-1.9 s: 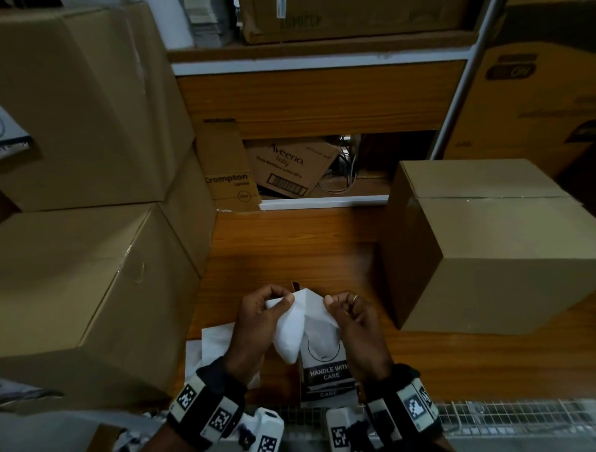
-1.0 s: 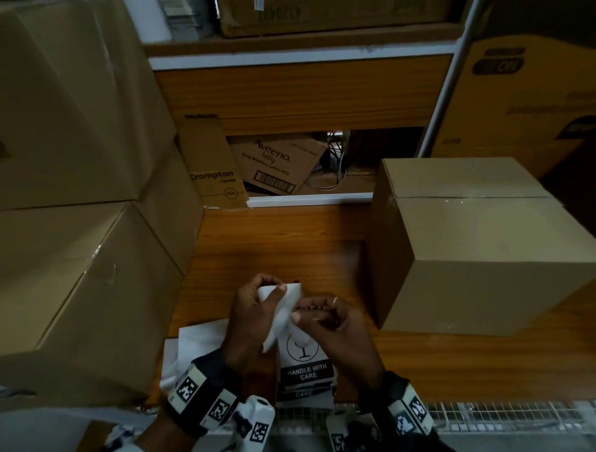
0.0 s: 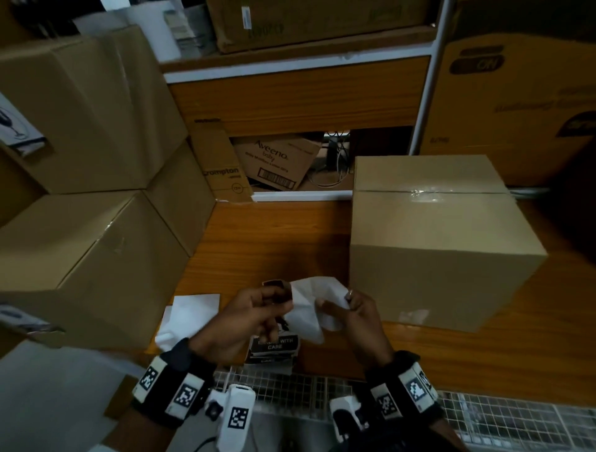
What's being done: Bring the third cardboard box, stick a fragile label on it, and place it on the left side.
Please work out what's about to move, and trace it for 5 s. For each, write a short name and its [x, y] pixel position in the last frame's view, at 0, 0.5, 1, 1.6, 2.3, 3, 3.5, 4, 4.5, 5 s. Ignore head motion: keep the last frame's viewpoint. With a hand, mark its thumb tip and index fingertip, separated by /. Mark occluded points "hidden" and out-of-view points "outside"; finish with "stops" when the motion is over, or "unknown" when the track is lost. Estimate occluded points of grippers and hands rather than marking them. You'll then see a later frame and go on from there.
fragile label sticker: [302, 312] [303, 323] [297, 320] [296, 316] [295, 332] [270, 322] [262, 324] [253, 323] [253, 321] [252, 335]
translucent label backing paper: [330, 298] [335, 306] [340, 316] [346, 314] [342, 328] [314, 323] [296, 317] [296, 311] [295, 310] [292, 337]
left hand: [292, 304]/[298, 296] [326, 333]/[310, 312] [308, 323]/[305, 322] [299, 319]/[299, 312] [301, 333]/[300, 324] [273, 328]/[273, 282] [274, 292]/[278, 297] [259, 289]/[262, 296] [256, 287]/[259, 295] [263, 296]/[267, 298]
right hand: [320, 300]/[314, 291] [327, 313]/[330, 302] [335, 322]/[328, 317] [345, 318]/[339, 312] [329, 311]/[330, 308] [302, 305]/[304, 306] [284, 299]/[286, 300] [291, 293]/[292, 286] [292, 294]/[291, 286] [288, 300]/[286, 297]

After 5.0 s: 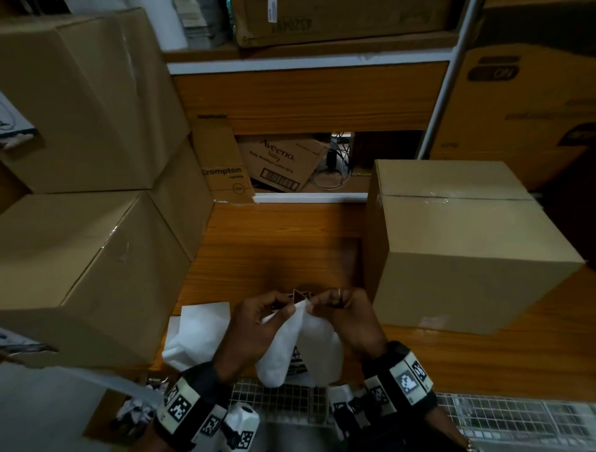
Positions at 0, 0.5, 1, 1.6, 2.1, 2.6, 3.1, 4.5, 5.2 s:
fragile label sticker: [280, 348] [277, 343] [279, 349] [280, 343] [280, 337] [273, 357] [269, 356] [274, 327] [277, 331]
translucent label backing paper: [321, 348] [317, 343] [319, 350] [316, 342] [309, 334] [305, 354] [306, 359] [292, 345] [302, 313]
left hand: [292, 307]/[297, 309] [281, 304]/[296, 302] [297, 308]/[301, 307] [286, 300]/[291, 306] [280, 302]/[286, 308] [281, 306]/[286, 313] [269, 287]/[281, 314] [273, 287]/[274, 300] [257, 294]/[274, 296]
right hand: [314, 309]/[311, 306] [309, 304]/[306, 300] [304, 306]/[300, 308] [307, 302]/[312, 316] [305, 302]/[303, 304] [293, 301]/[289, 306] [292, 302]/[289, 307] [267, 346]/[294, 320] [295, 317]/[295, 310]

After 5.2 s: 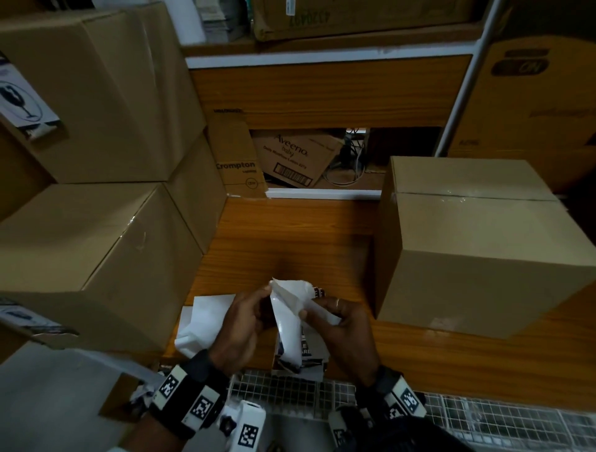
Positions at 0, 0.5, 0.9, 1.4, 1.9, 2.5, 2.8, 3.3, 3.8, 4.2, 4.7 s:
fragile label sticker: [287, 324] [294, 306] [292, 304] [282, 313] [275, 317] [260, 327] [256, 329] [239, 329] [249, 346] [255, 324] [268, 345]
translucent label backing paper: [312, 308] [316, 311] [325, 310] [321, 310] [331, 315] [324, 322] [317, 325] [304, 322] [303, 344] [312, 341] [326, 344]
left hand: [268, 288]/[284, 290] [298, 312]/[300, 296] [274, 276]/[288, 281] [294, 313]/[293, 299] [278, 322]/[283, 315] [259, 333]/[266, 328] [248, 337]/[248, 334] [240, 336]/[248, 321] [259, 345]/[270, 297] [243, 311]/[269, 311] [267, 312]/[280, 291]
right hand: [305, 312]/[305, 305] [311, 307]/[313, 294] [315, 302]/[316, 297] [319, 298]/[315, 298] [333, 303]/[327, 296] [330, 311]/[325, 307] [325, 317]/[320, 308] [310, 313]/[308, 302] [285, 313]/[286, 303] [298, 311]/[295, 303] [309, 313]/[306, 303]

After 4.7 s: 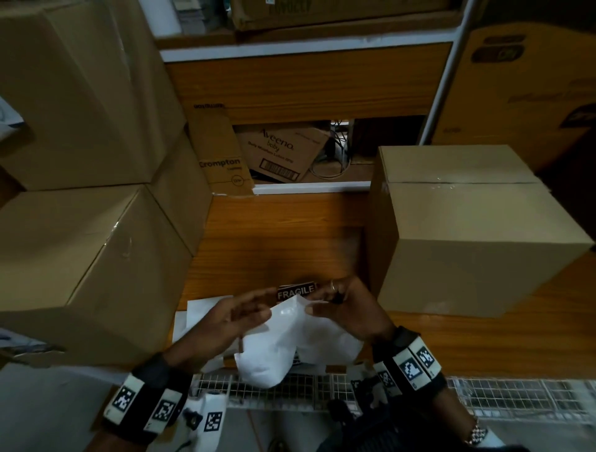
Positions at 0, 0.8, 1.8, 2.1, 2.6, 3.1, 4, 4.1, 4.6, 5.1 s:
fragile label sticker: [270, 345] [274, 355] [227, 329] [205, 349] [166, 370] [159, 345] [375, 312] [439, 293] [463, 301] [456, 292]
translucent label backing paper: [328, 338] [329, 346] [337, 310] [308, 323] [192, 291] [215, 330] stops
left hand: [267, 311]/[278, 288] [297, 310]/[294, 318] [215, 299]/[219, 307] [194, 317]/[196, 324] [144, 343]/[146, 346] [137, 320]/[144, 320] [337, 342]/[324, 314] [347, 337]/[339, 320] [449, 297]/[413, 223] [422, 247]/[410, 224]
right hand: [308, 308]/[305, 299] [316, 305]/[311, 310] [350, 285]/[347, 291] [311, 292]/[306, 296] [223, 296]/[214, 290] [237, 301]/[240, 316] [409, 286]/[407, 294] [466, 279]/[464, 281] [480, 277]/[478, 279] [469, 275]/[473, 273]

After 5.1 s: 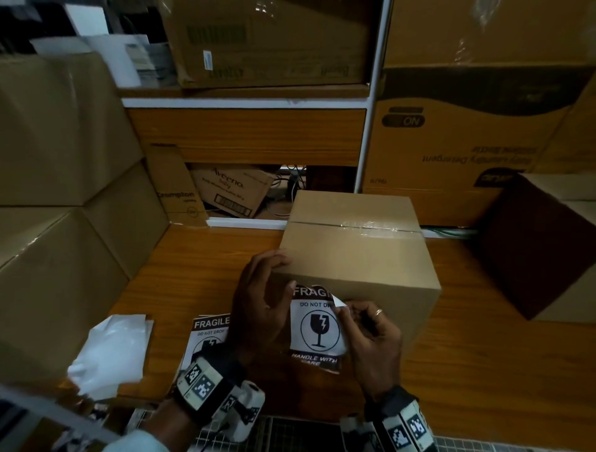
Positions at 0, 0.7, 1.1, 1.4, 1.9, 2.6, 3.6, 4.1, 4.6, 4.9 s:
fragile label sticker: [318, 328] [320, 319] [322, 319] [324, 317] [326, 308] [327, 299] stops
taped cardboard box: [358, 267] [358, 267] [358, 267] [356, 266] [354, 263] [353, 262] [353, 262] [240, 233] outside outside
left hand: [293, 282]/[287, 260] [320, 288]/[293, 255] [319, 285]/[294, 259] [314, 279]/[294, 263] [317, 309]/[290, 253] [308, 327]/[290, 259] [302, 296]/[296, 255] unknown
right hand: [342, 314]/[343, 311] [343, 304]/[346, 301] [342, 297]/[347, 308] [344, 289]/[375, 274] [345, 294]/[375, 262] [349, 322]/[380, 261] [383, 307]/[396, 257] unknown

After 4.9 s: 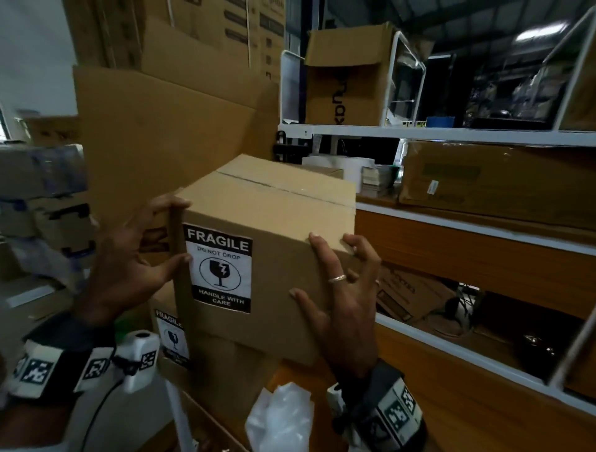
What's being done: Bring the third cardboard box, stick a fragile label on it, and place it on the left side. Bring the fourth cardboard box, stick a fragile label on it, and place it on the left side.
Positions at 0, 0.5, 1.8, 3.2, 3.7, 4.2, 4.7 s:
taped cardboard box: [265, 253] [209, 238] hidden hidden [311, 285] stops
left hand: [196, 263]/[188, 203] [170, 290]/[151, 247] outside outside outside outside outside
right hand: [294, 291]/[320, 234] [233, 320]/[259, 250] outside unknown

